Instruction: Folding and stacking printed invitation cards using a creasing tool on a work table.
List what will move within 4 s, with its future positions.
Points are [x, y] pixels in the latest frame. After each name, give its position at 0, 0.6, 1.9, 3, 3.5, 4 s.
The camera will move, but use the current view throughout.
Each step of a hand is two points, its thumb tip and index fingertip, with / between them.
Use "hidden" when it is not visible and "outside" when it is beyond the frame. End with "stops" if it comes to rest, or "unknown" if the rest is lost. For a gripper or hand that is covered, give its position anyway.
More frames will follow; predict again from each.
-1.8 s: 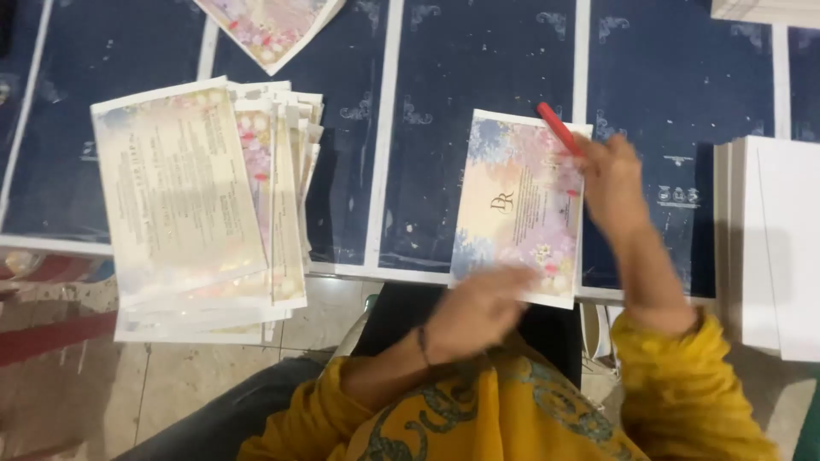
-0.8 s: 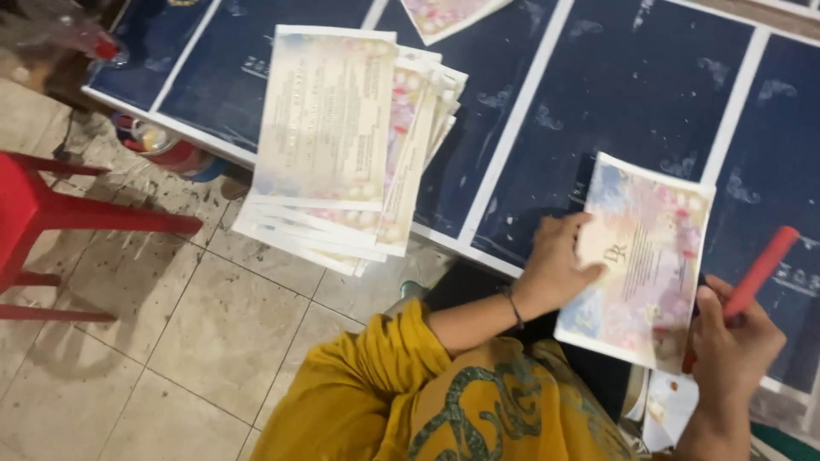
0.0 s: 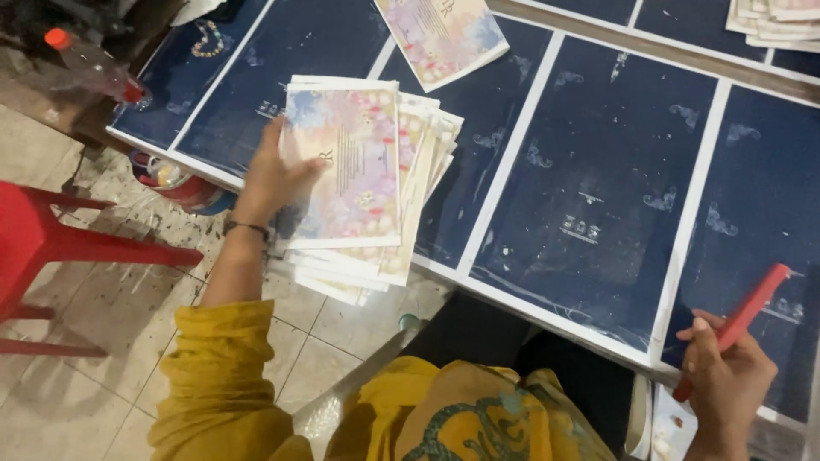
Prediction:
red creasing stick: [734, 330] [747, 331] [653, 302] outside outside hidden
folded floral invitation card: [441, 31] [446, 27] [585, 240] [611, 260] [621, 261] [613, 255]
left hand: [324, 162]/[282, 119] [435, 82]/[445, 75] [527, 308]/[533, 295] [463, 278]/[481, 268] [485, 280]/[488, 268] [548, 301]/[558, 285]
right hand: [700, 318]/[687, 319] [713, 323]/[703, 319] [621, 328]/[625, 309] outside outside unknown

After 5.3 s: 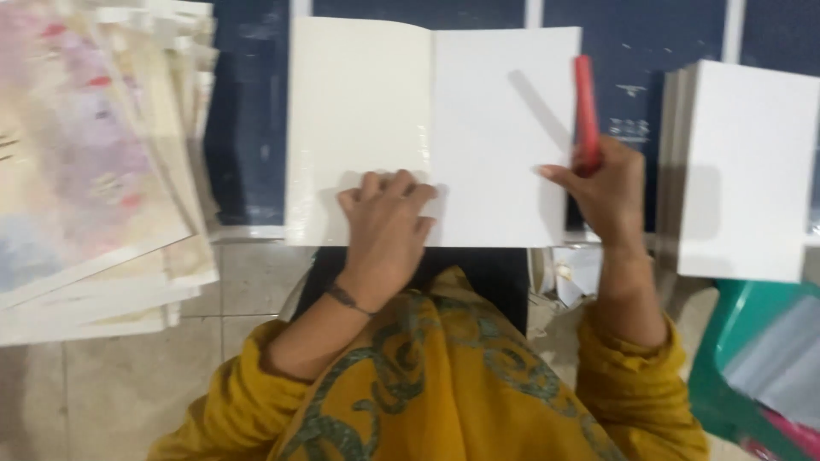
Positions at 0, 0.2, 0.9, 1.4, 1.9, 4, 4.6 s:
red creasing stick: [586, 122] [572, 125] [550, 125] [530, 191] [569, 130] [577, 125] [577, 146]
folded floral invitation card: [432, 134] [431, 136] [422, 135] [484, 131] [471, 129] outside outside
white insert board: [505, 136] [502, 138] [487, 138] hidden hidden hidden hidden
left hand: [426, 226]/[433, 200] [423, 222]/[431, 201] [329, 230]/[321, 184] [493, 210]/[483, 149] [496, 309]/[523, 252] [122, 180]/[77, 159] [371, 202]/[352, 150]
right hand: [542, 172]/[579, 165] [539, 171]/[566, 165] [525, 172]/[554, 164] [508, 223]/[524, 165] [581, 160]/[582, 128] [592, 120]/[599, 127] [591, 125]/[604, 131]

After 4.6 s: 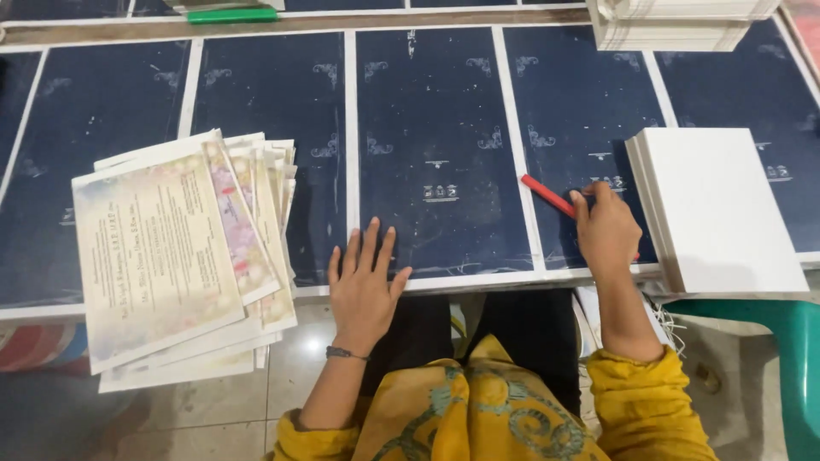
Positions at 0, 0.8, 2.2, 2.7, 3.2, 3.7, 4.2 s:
red creasing stick: [570, 211] [562, 195] [577, 195] [566, 194] [570, 203] [578, 220] [544, 253]
folded floral invitation card: hidden hidden hidden [180, 108] [152, 71] [368, 80] [431, 202]
left hand: [409, 267]/[392, 229] [404, 270]/[384, 232] [104, 309]/[115, 258] [200, 135]/[191, 117] [191, 49]/[199, 43] [316, 164]/[333, 119] [507, 269]/[484, 265]
right hand: [576, 194]/[589, 198] [580, 183]/[595, 194] [592, 182]/[601, 203] [570, 198]/[594, 207] unknown

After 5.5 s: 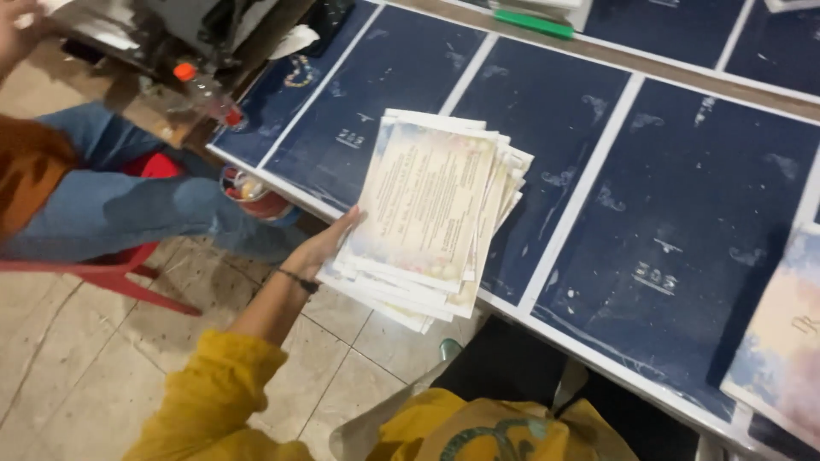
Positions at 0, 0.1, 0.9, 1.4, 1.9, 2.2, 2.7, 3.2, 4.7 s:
folded floral invitation card: [420, 199] [422, 198] [425, 205] [476, 198] hidden hidden hidden hidden hidden
stack of floral invitation cards: [425, 218] [424, 217] [430, 221] [479, 191] [586, 227] [570, 224] [579, 222] [585, 228] [575, 232]
folded floral invitation card: hidden hidden hidden hidden hidden hidden [635, 137] [652, 161] [652, 161]
left hand: [352, 205]/[368, 216] [352, 204]/[371, 217] [398, 179]/[377, 192] [459, 194]/[415, 144] [578, 269]/[646, 147] [577, 290]/[665, 157] [545, 258]/[590, 155] [590, 208]/[629, 173] [582, 204]/[621, 162]
right hand: [725, 365]/[706, 351] [721, 357]/[699, 350] [453, 232]/[496, 225] [498, 235]/[515, 218] [541, 379]/[535, 337] [664, 253]/outside [566, 253]/[632, 156] [550, 277]/[616, 211] [561, 292]/[626, 205]

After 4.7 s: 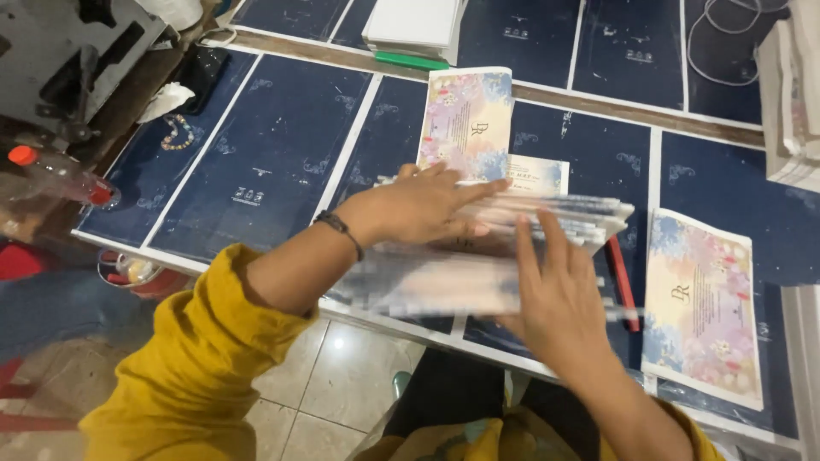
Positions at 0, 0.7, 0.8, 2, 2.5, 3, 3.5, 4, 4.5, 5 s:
stack of floral invitation cards: [487, 252] [481, 245] [484, 244] [476, 251] [474, 263] [479, 270] [477, 247] [472, 233] [471, 228] [479, 218]
left hand: [486, 227]/[511, 182] [490, 194]/[505, 181] [490, 189]/[506, 175] [497, 212]/[495, 173] [489, 239]/[497, 175] [493, 172]/[506, 145] [444, 281]/[456, 199] [446, 280]/[451, 166] [382, 301]/[383, 179] [393, 273]/[356, 144]
right hand: [488, 308]/[522, 221] [480, 299]/[526, 207] [479, 296]/[526, 207] [509, 310]/[525, 250] [505, 319]/[523, 258] [524, 325]/[530, 287] [486, 295]/[529, 184] [474, 294]/[501, 163] [570, 283]/[577, 177] [547, 290]/[567, 186]

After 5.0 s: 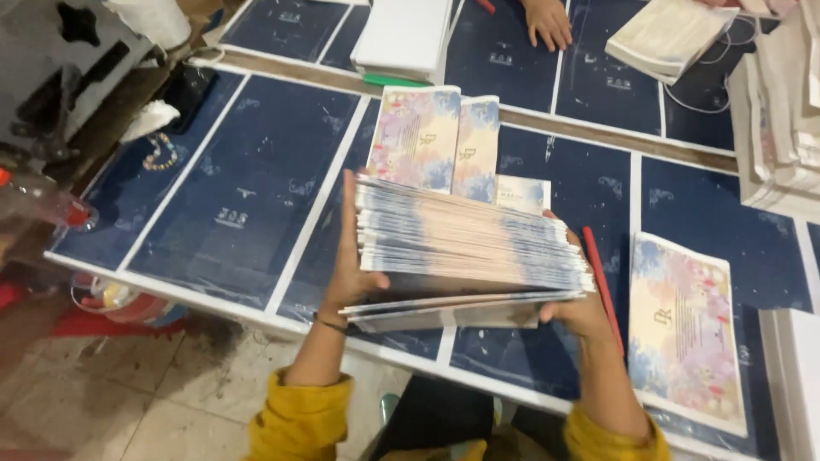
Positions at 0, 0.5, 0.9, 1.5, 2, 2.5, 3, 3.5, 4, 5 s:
stack of floral invitation cards: [468, 250] [466, 267] [501, 298] [502, 273] [503, 270] [504, 273] [502, 291] [502, 303] [512, 294] [512, 288]
left hand: [380, 310]/[343, 176] [349, 352]/[356, 231] [393, 374]/[352, 222] [412, 343]/[405, 230] [415, 266]/[422, 268] [412, 253]/[413, 260] [372, 267]/[416, 279] [426, 251]/[424, 245] [397, 294]/[397, 216] [441, 352]/[395, 237]
right hand: [537, 322]/[553, 215] [508, 305]/[559, 251] [563, 347]/[610, 276] [556, 340]/[579, 270] [600, 354]/[643, 264] [493, 359]/[510, 324] [506, 400]/[523, 355] outside [515, 368]/[522, 351] [802, 339]/[762, 247]

